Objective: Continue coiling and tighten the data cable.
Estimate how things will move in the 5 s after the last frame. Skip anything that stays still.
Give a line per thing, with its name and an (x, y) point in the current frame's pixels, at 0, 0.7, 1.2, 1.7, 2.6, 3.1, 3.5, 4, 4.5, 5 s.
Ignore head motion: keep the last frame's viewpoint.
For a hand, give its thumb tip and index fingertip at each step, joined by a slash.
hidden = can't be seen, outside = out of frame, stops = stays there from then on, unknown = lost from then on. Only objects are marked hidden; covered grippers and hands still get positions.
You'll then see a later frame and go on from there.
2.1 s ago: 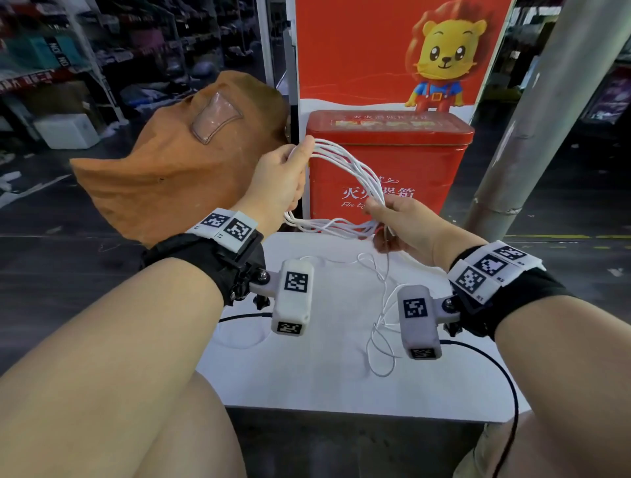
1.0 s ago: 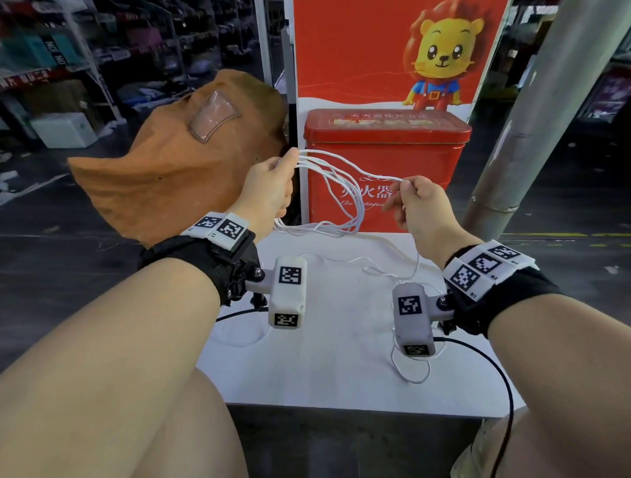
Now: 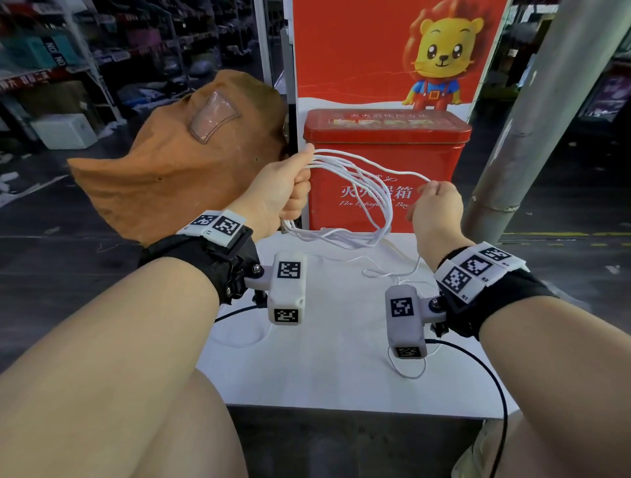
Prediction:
white data cable: (363, 178) (312, 174) (321, 183) (340, 181) (316, 193) (321, 199) (320, 236) (333, 250) (338, 258) (321, 236)
left hand: (312, 146)/(293, 177) (248, 144)/(261, 163) (279, 156)/(279, 171) (287, 158)/(276, 173) (272, 152)/(279, 166) (297, 167)/(301, 180) (316, 184)/(313, 193) (332, 195)/(332, 208) (337, 197)/(336, 210) (314, 195)/(306, 209)
right hand: (436, 182)/(416, 188) (366, 223)/(364, 214) (380, 200)/(376, 197) (420, 203)/(416, 202) (345, 232)/(331, 229) (353, 232)/(331, 218) (346, 225)/(329, 226) (323, 233)/(369, 231) (344, 233)/(355, 227) (377, 211)/(365, 190)

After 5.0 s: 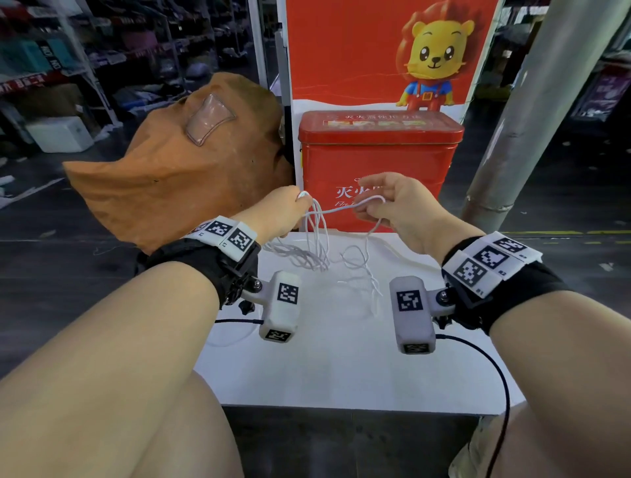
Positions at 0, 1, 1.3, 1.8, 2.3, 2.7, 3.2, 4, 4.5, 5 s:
white data cable: (315, 237) (335, 213) (322, 220) (344, 248) (358, 263) (358, 172) (339, 153) (357, 259) (344, 179) (337, 207)
left hand: (309, 196)/(300, 210) (315, 177)/(322, 192) (297, 167)/(303, 177) (337, 185)/(352, 199) (359, 188)/(351, 215) (323, 145)/(311, 178) (314, 146)/(311, 168) (354, 193)/(348, 204) (315, 133)/(343, 162) (343, 167)/(345, 169)
right hand: (371, 211)/(359, 190) (343, 192)/(333, 202) (342, 240)/(333, 250) (326, 217)/(333, 216) (347, 205)/(366, 186) (351, 185)/(350, 201) (362, 148)/(371, 168) (345, 212)/(351, 213) (386, 129)/(378, 162) (399, 156)/(389, 183)

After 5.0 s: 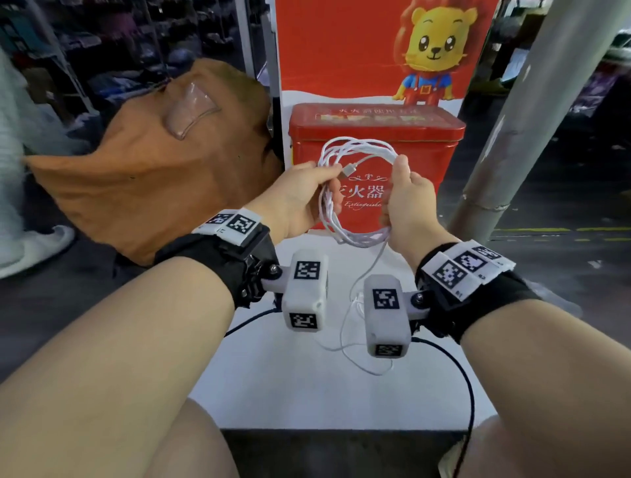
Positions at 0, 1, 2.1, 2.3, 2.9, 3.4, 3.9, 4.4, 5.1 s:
white data cable: (332, 212) (345, 265) (355, 285) (366, 265) (350, 248) (343, 247) (343, 233) (352, 219) (304, 188)
left hand: (340, 168)/(342, 171) (341, 145)/(334, 173) (365, 184)/(337, 214) (347, 159)/(322, 190) (360, 194)/(340, 208) (342, 176)/(333, 213) (320, 147)/(305, 180) (303, 129)/(294, 171) (251, 128)/(266, 156)
right hand: (400, 156)/(390, 186) (378, 172)/(386, 202) (362, 173)/(363, 220) (350, 209)/(356, 215) (382, 166)/(383, 201) (373, 173)/(373, 211) (364, 171)/(360, 202) (392, 186)/(384, 205) (351, 227)/(356, 236)

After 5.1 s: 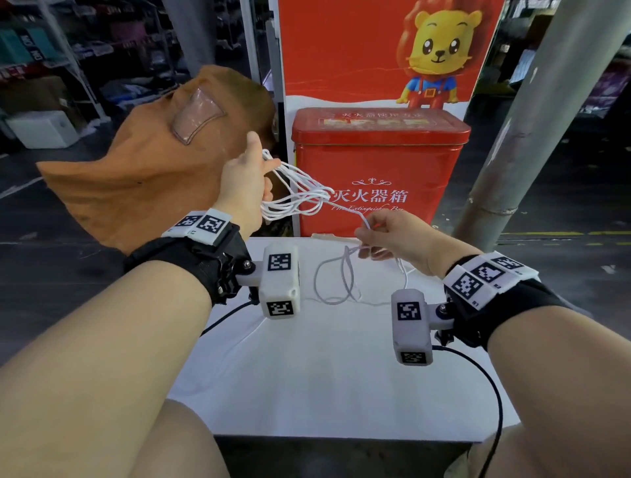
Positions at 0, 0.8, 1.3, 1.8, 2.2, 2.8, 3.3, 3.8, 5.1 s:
white data cable: (306, 192) (344, 199) (339, 198) (326, 192) (314, 177) (340, 243) (348, 265) (346, 210) (339, 183)
left hand: (253, 133)/(268, 161) (347, 221)/(350, 219) (334, 196)/(319, 198) (320, 183)/(315, 183) (299, 160)/(300, 158) (354, 198)/(350, 198) (352, 198)/(353, 208) (319, 138)/(298, 164) (279, 137)/(273, 164)
right hand: (353, 231)/(358, 240) (364, 231)/(348, 231) (381, 202)/(376, 203) (379, 226)/(384, 242) (379, 192)/(379, 221) (340, 220)/(329, 220) (345, 216)/(354, 190) (383, 173)/(374, 185) (374, 209)/(366, 215)

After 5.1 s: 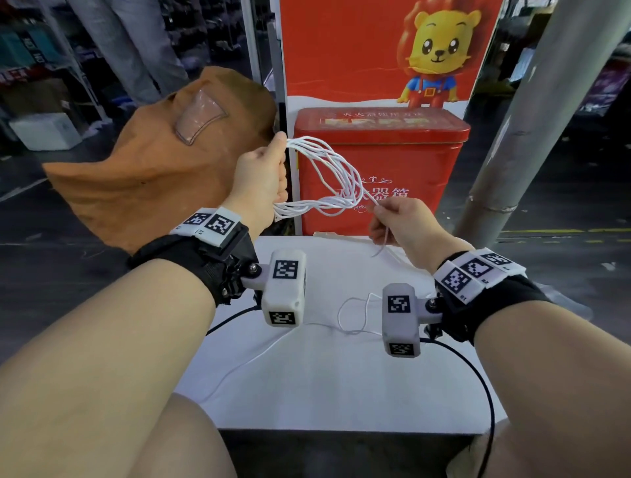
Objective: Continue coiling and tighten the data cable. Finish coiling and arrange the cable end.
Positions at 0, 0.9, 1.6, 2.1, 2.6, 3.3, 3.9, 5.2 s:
white data cable: (341, 181) (303, 199) (318, 225) (308, 214) (331, 241) (323, 248) (364, 266) (359, 226)
left hand: (282, 137)/(277, 163) (273, 164)/(274, 169) (324, 178)/(319, 183) (292, 168)/(291, 171) (336, 196)/(342, 205) (335, 199)/(337, 210) (372, 182)/(343, 210) (329, 146)/(332, 192)
right hand: (375, 207)/(368, 212) (351, 230)/(349, 228) (321, 220)/(347, 214) (335, 234)/(316, 239) (334, 216)/(344, 203) (333, 230)/(326, 228) (362, 202)/(360, 213) (400, 174)/(387, 190)

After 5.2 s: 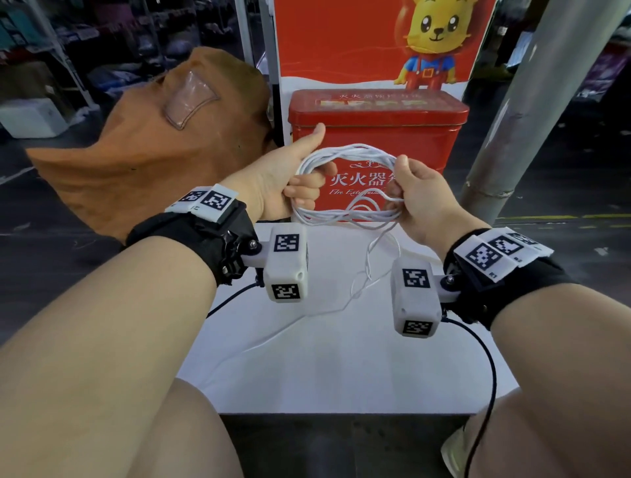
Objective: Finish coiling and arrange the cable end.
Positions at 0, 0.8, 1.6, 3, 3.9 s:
white data cable: (357, 209) (361, 198) (353, 186) (339, 216) (311, 214)
left hand: (325, 126)/(329, 174) (323, 125)/(328, 152) (306, 110)/(306, 142) (346, 179)/(342, 164) (306, 177)/(301, 186)
right hand: (398, 156)/(385, 172) (394, 152)/(383, 180) (387, 191)/(382, 203) (356, 184)/(353, 190) (408, 142)/(399, 160)

